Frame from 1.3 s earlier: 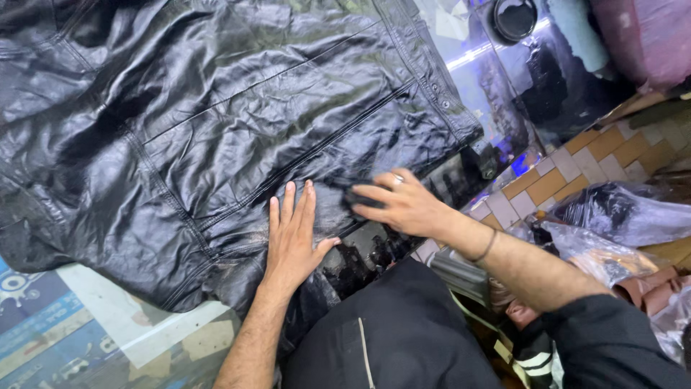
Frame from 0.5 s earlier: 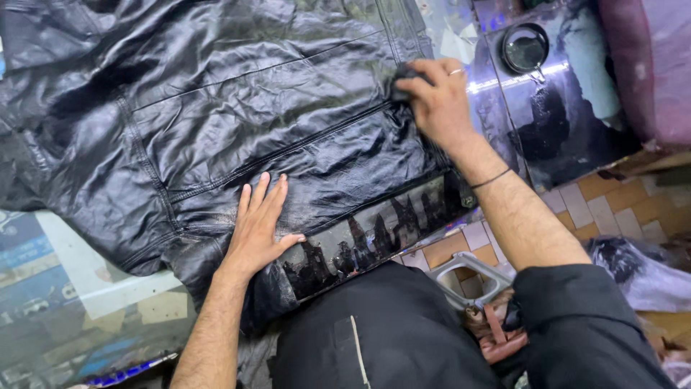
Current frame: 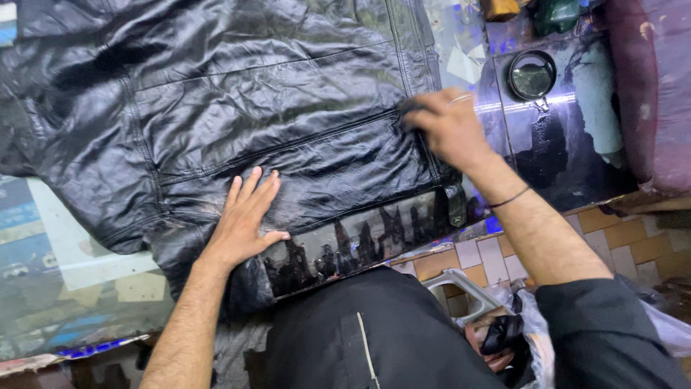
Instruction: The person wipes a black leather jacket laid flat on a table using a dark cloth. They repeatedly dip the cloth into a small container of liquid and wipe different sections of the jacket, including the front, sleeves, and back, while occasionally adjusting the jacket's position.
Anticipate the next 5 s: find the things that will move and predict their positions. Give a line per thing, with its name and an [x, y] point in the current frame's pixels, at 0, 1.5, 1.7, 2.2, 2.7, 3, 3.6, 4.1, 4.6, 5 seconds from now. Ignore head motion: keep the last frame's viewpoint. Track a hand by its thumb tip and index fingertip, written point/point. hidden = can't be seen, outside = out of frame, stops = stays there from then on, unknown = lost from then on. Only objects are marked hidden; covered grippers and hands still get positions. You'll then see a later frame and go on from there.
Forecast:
dark wiping cloth pad: [412, 111] [549, 151] [542, 133] [545, 155] [412, 177] [269, 192] [268, 178] [306, 209] [256, 214] [301, 217]
left hand: [287, 240]/[277, 180] [267, 253]/[242, 220] [263, 253]/[243, 223] [247, 239]/[238, 219] [246, 232]/[235, 203] [242, 238]/[226, 199] [237, 241]/[223, 204] [235, 279]/[242, 254] [241, 280]/[249, 257] [241, 280]/[247, 259]
right hand: [420, 125]/[403, 124] [557, 160]/[539, 148] [553, 143]/[547, 128] [549, 169]/[549, 156] [418, 196]/[428, 170] [294, 208]/[268, 201] [284, 186]/[268, 186] [303, 224]/[292, 221] [277, 215]/[261, 211] [306, 232]/[292, 225]

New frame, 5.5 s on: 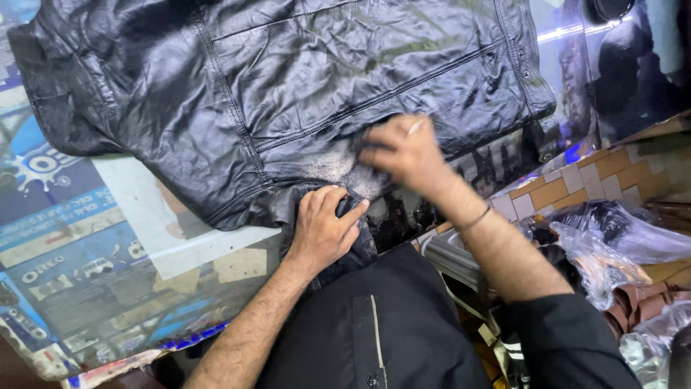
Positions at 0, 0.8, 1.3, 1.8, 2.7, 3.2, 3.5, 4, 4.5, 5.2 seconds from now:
dark wiping cloth pad: [369, 146] [383, 142] [334, 131] [312, 114] [261, 144] [270, 158] [263, 156] [321, 123] [437, 86] [524, 42]
left hand: [357, 225]/[365, 202] [359, 222]/[369, 200] [279, 168]/[264, 146] [292, 190]/[245, 138] [277, 193]/[220, 127] [274, 200]/[216, 129] [272, 200]/[219, 130] [274, 200]/[224, 130] [287, 199]/[242, 123] [290, 203]/[246, 127]
right hand: [389, 153]/[370, 150] [407, 145]/[386, 139] [358, 128]/[344, 130] [330, 124]/[307, 123] [285, 149]/[260, 156] [298, 154]/[271, 158] [293, 160]/[265, 163] [331, 135]/[318, 120] [436, 96]/[425, 82] [521, 62]/[514, 52]

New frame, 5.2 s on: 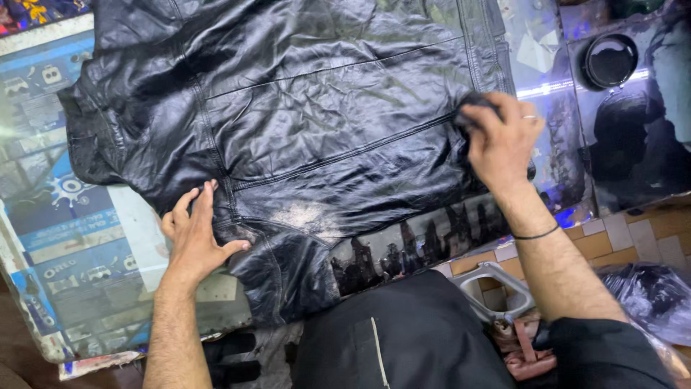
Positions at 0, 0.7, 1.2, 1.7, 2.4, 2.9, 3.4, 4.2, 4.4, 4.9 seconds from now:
dark wiping cloth pad: [473, 110] outside outside [614, 151] [501, 188] [447, 172] [469, 142] [482, 122] [490, 135] [412, 150]
black leather jacket: [292, 117] [292, 117] [292, 117] [292, 117] [292, 117] [274, 123] [254, 130] [255, 150] [265, 166] [266, 172]
left hand: [248, 252]/[209, 183] [214, 229]/[178, 201] [211, 231]/[189, 215] [210, 232]/[178, 209] [193, 165]/[191, 146] unknown
right hand: [474, 128]/[462, 119] [689, 74]/outside [671, 111]/[680, 90] [634, 159]/[613, 145] [506, 201]/[523, 180] [451, 186]/[464, 166] [476, 151]/[489, 130] [501, 133]/[489, 122] [505, 136]/[496, 123] [447, 152]/[441, 130]

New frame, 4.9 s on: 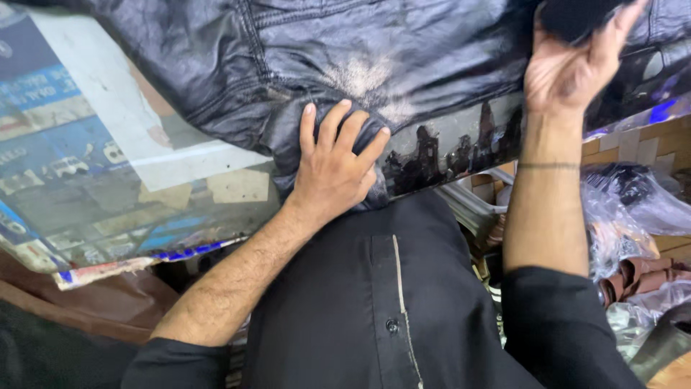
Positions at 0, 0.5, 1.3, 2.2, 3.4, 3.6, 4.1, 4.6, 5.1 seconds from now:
dark wiping cloth pad: [578, 15] [454, 100] [413, 111] [421, 72] [417, 123] [437, 102] [391, 57] [370, 53] [358, 30]
black leather jacket: [345, 22] [349, 27] [355, 22] [354, 17] [356, 3] [365, 3] outside outside outside
left hand: [373, 167]/[385, 133] [369, 165]/[382, 142] [371, 163]/[381, 146] [360, 151]/[356, 117] [380, 175]/[387, 144] [379, 176]/[387, 146] [379, 176]/[382, 144] [354, 171]/[338, 132] [305, 142]/[291, 111]
right hand: [655, 25]/outside [435, 126]/[436, 109] [430, 121]/[411, 113] [412, 103]/[403, 88] [440, 127]/[423, 120] [435, 123]/[422, 115] [405, 68]/[389, 63] [376, 85]/[357, 77] [365, 64]/[337, 56]

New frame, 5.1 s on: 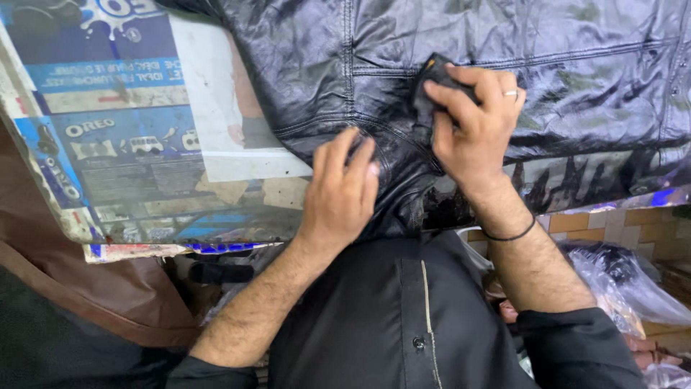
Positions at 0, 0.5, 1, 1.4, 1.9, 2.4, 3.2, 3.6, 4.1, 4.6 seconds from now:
dark wiping cloth pad: [438, 84] [372, 107] [424, 142] [451, 167] [474, 179] [456, 174] [476, 61] outside outside outside
black leather jacket: [426, 38] [426, 38] [426, 38] [426, 38] [440, 50] [445, 55] [435, 32] [426, 15] stops
left hand: [374, 169]/[368, 141] [369, 163]/[322, 107] [369, 162]/[332, 116] [374, 164]/[349, 121] [419, 215]/[423, 196] [422, 214]/[430, 198] [419, 218]/[427, 195] [367, 199]/[362, 184] [345, 197]/[343, 185] [350, 199]/[346, 186]
right hand: [437, 112]/[416, 102] [391, 126]/[371, 122] [449, 156]/[422, 154] [482, 183]/[455, 179] [497, 193]/[478, 187] [476, 183]/[458, 178] [487, 88]/[477, 76] outside outside outside

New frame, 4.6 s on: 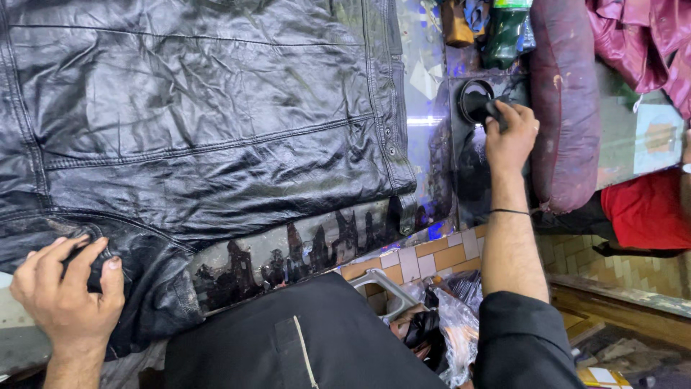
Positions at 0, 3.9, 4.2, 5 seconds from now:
dark wiping cloth pad: [492, 112] [190, 151] [157, 142] [60, 138]
left hand: [108, 268]/[101, 254] [76, 103]/[59, 69] [82, 208]/[13, 156] [97, 214]/outside
right hand: [493, 123]/[502, 107] [197, 176]/[184, 150] [165, 168]/[136, 164] [82, 160]/[45, 162]

